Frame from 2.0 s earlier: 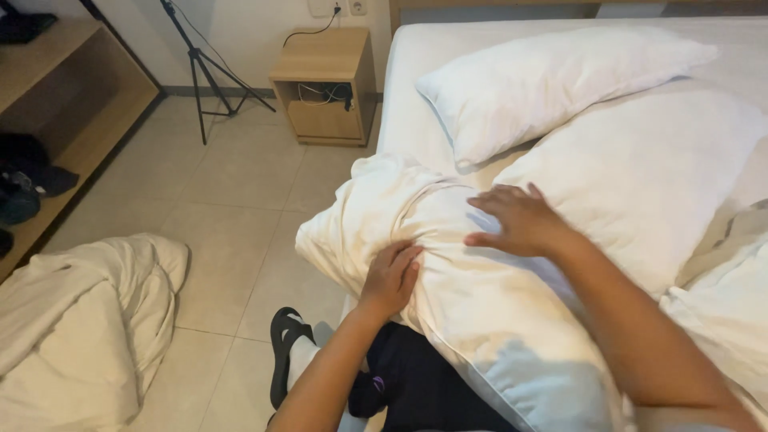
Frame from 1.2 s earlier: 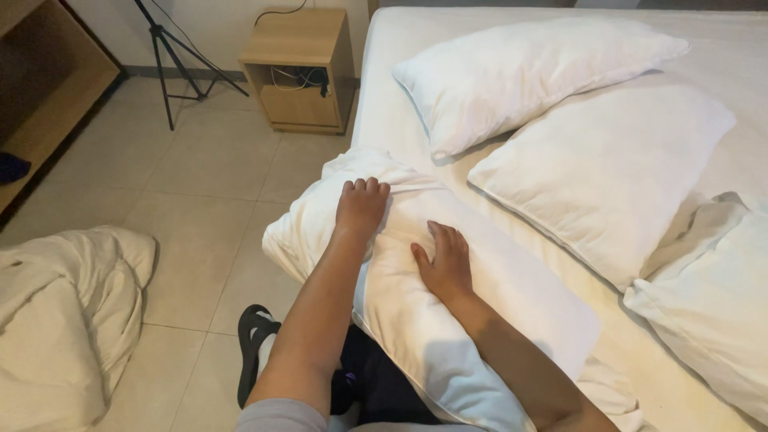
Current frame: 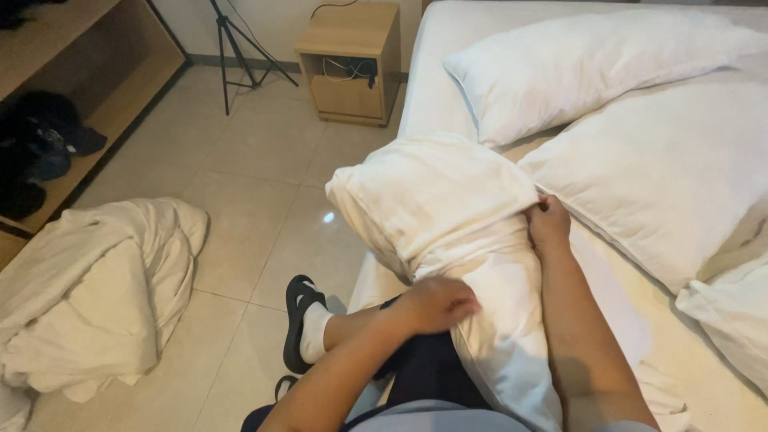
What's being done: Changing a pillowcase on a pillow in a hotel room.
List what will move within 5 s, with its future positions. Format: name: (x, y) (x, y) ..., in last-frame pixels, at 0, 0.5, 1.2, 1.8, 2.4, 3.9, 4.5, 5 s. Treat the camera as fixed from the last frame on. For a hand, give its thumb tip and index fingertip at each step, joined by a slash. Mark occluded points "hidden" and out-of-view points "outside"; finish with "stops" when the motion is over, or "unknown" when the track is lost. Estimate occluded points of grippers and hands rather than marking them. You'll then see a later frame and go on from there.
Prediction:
white pillow: (492, 282) (506, 285) (526, 261) (539, 268) (535, 278) (472, 291) (490, 298) (489, 301)
white pillowcase: (426, 204) (424, 205) (408, 192) (422, 206) (439, 210) (434, 257) (451, 264) (443, 250)
left hand: (474, 311)/(471, 306) (448, 299)/(447, 258) (429, 239)/(428, 199) (491, 277)/(484, 274) (490, 307)/(491, 305) (391, 253)/(394, 230) (414, 243)/(409, 224) (398, 240)/(387, 239)
right hand: (526, 202)/(532, 201) (565, 213)/(565, 210) (457, 291)/(449, 240) (471, 205)/(479, 193) (537, 178)/(546, 175) (416, 224)/(419, 225) (423, 226)/(428, 226) (438, 226)/(444, 229)

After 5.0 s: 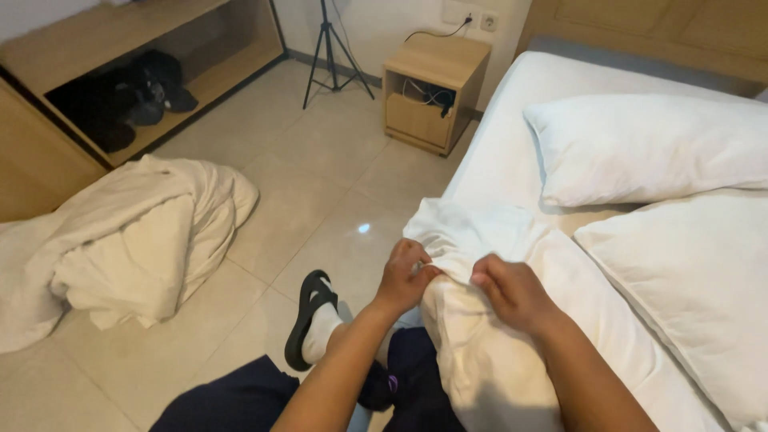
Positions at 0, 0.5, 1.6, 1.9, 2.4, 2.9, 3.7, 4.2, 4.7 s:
white pillow: (516, 354) (549, 305) (555, 333) (558, 327) (544, 318) (537, 308) (549, 320) (528, 344) (572, 339)
white pillowcase: (480, 288) (456, 283) (465, 294) (462, 307) (443, 297) (449, 291) (457, 303) (458, 292) (473, 289)
left hand: (436, 266)/(425, 262) (435, 325)/(430, 326) (394, 273)/(392, 267) (391, 271)/(393, 258) (413, 363)/(416, 362) (376, 295)/(366, 266) (375, 279)/(374, 278) (376, 275)/(372, 242) (391, 275)/(396, 259)
right hand: (483, 263)/(488, 267) (470, 255)/(471, 248) (447, 222)/(447, 231) (411, 265)/(415, 263) (425, 241)/(426, 238) (403, 243)/(411, 243) (420, 253)/(427, 240) (469, 299)/(470, 295) (518, 315)/(516, 296)

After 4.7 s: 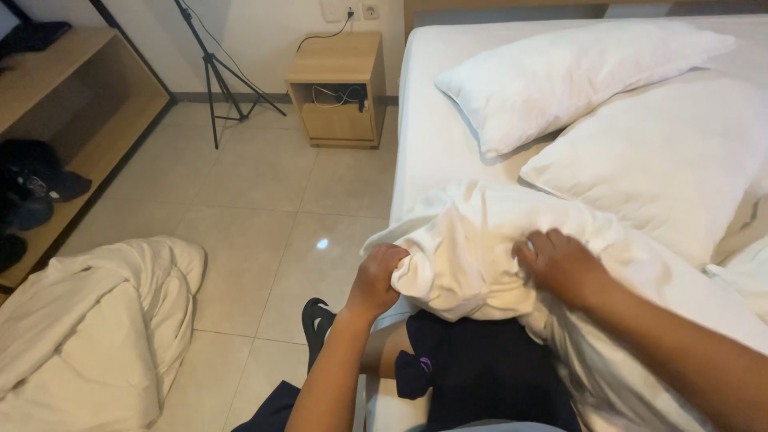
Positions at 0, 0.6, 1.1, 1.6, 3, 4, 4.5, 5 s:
white pillow: (588, 270) (557, 219) (521, 236) (518, 228) (527, 203) (487, 248) (521, 306) (504, 259)
white pillowcase: (486, 258) (434, 253) (467, 248) (462, 237) (477, 219) (433, 243) (473, 281) (458, 271)
left hand: (406, 271)/(407, 256) (372, 266)/(354, 259) (307, 269)/(291, 264) (331, 251)/(291, 237) (412, 300)/(412, 282) (415, 299)/(397, 269) (417, 286)/(416, 271) (377, 274)/(380, 262)
right hand: (531, 266)/(524, 251) (464, 216)/(493, 192) (624, 157)/(644, 152) (596, 188)/(620, 172) (585, 224)/(604, 221) (569, 252)/(535, 220) (469, 255)/(465, 230) (444, 276)/(438, 262)

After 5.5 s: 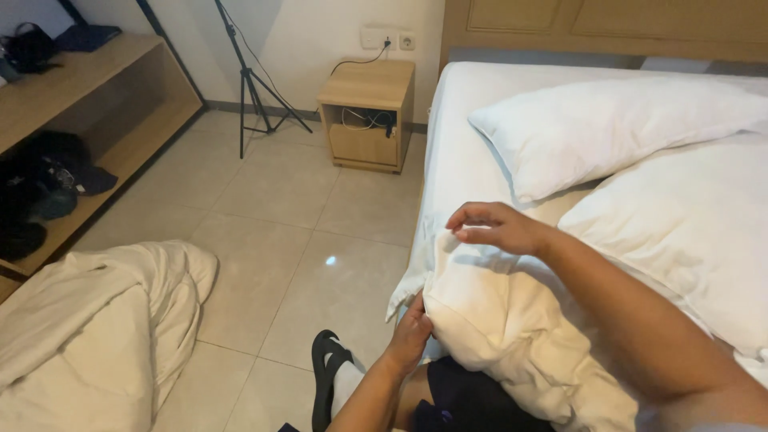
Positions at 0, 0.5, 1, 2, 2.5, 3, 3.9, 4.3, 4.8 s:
white pillow: (558, 324) (571, 316) (584, 316) (593, 325) (575, 324) (574, 318) (595, 341) (609, 338) (592, 242)
white pillowcase: (516, 312) (512, 315) (521, 320) (536, 325) (510, 329) (509, 323) (533, 331) (536, 314) (469, 291)
left hand: (425, 316)/(438, 282) (429, 316)/(426, 292) (415, 296)/(405, 286) (452, 341)/(443, 340) (413, 317)/(402, 307) (435, 330)/(424, 332) (458, 349)/(457, 334) (423, 321)/(429, 304) (386, 296)/(378, 289)
right hand: (461, 237)/(452, 231) (439, 278)/(442, 273) (430, 301)/(436, 296) (454, 287)/(449, 268) (445, 298)/(448, 290) (444, 290)/(450, 284) (501, 357)/(526, 345) (577, 398)/(546, 329) (538, 236)/(536, 225)

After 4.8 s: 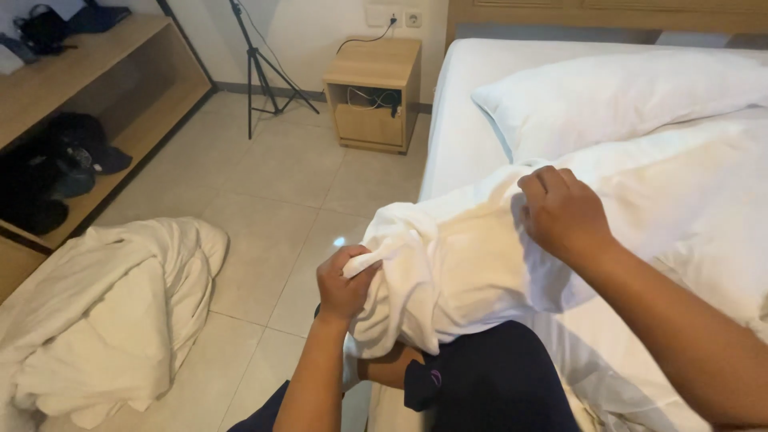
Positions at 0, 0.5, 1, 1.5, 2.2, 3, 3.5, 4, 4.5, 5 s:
white pillow: (576, 210) (537, 214) (535, 208) (531, 238) (548, 201) (474, 254) (471, 251) (461, 257) (405, 252) (310, 224)
white pillowcase: (456, 258) (451, 260) (440, 259) (476, 250) (426, 187) (455, 193) (458, 196) (454, 214) (391, 181) (323, 331)
left hand: (376, 262)/(368, 256) (392, 283)/(384, 278) (390, 287)/(382, 286) (324, 264)/(301, 258) (402, 237)/(406, 231) (395, 262)/(391, 238) (412, 256)/(410, 245) (360, 307)/(357, 299) (290, 259)/(288, 248) (70, 264)/(82, 234)
right hand: (526, 206)/(524, 195) (440, 241)/(432, 235) (484, 211)/(527, 177) (639, 170)/(683, 156) (566, 237)/(583, 205) (473, 299)/(479, 285) (463, 269)/(474, 248) (564, 285)/(570, 276) (496, 240)/(497, 223) (415, 213)/(411, 201)

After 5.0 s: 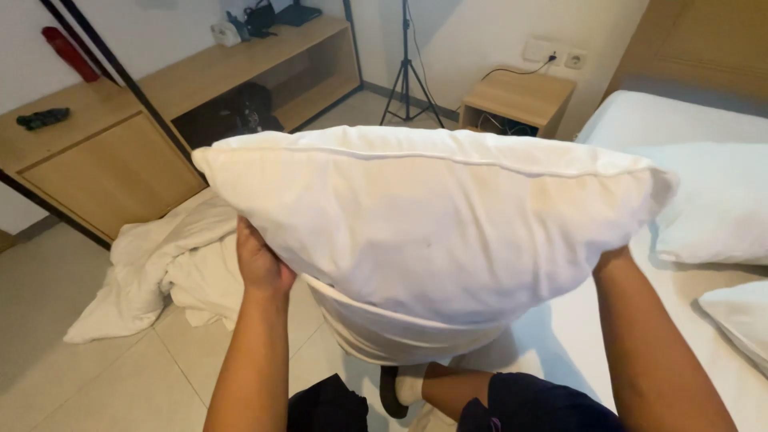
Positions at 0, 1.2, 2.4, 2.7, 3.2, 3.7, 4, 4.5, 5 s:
white pillow: (432, 228) (431, 259) (431, 224) (428, 230) (475, 240) (537, 277) (506, 278) (503, 292) (494, 310)
white pillowcase: (414, 334) (420, 341) (439, 264) (441, 264) (487, 282) (518, 251) (487, 260) (492, 270) (482, 281)
left hand: (248, 203)/(260, 182) (337, 278)/(337, 257) (306, 226)/(317, 219) (314, 237)/(322, 234) (343, 226)/(350, 220) (403, 321)/(416, 308) (350, 298)/(362, 288) (359, 302)/(368, 294) (317, 288)/(336, 281)
right hand: (535, 250)/(533, 235) (540, 260)/(526, 251) (572, 150)/(576, 166) (590, 157)/(594, 175) (679, 177)/(677, 202) (443, 314)/(434, 315) (427, 308)/(418, 304) (479, 338)/(484, 339) (484, 367)/(473, 353)

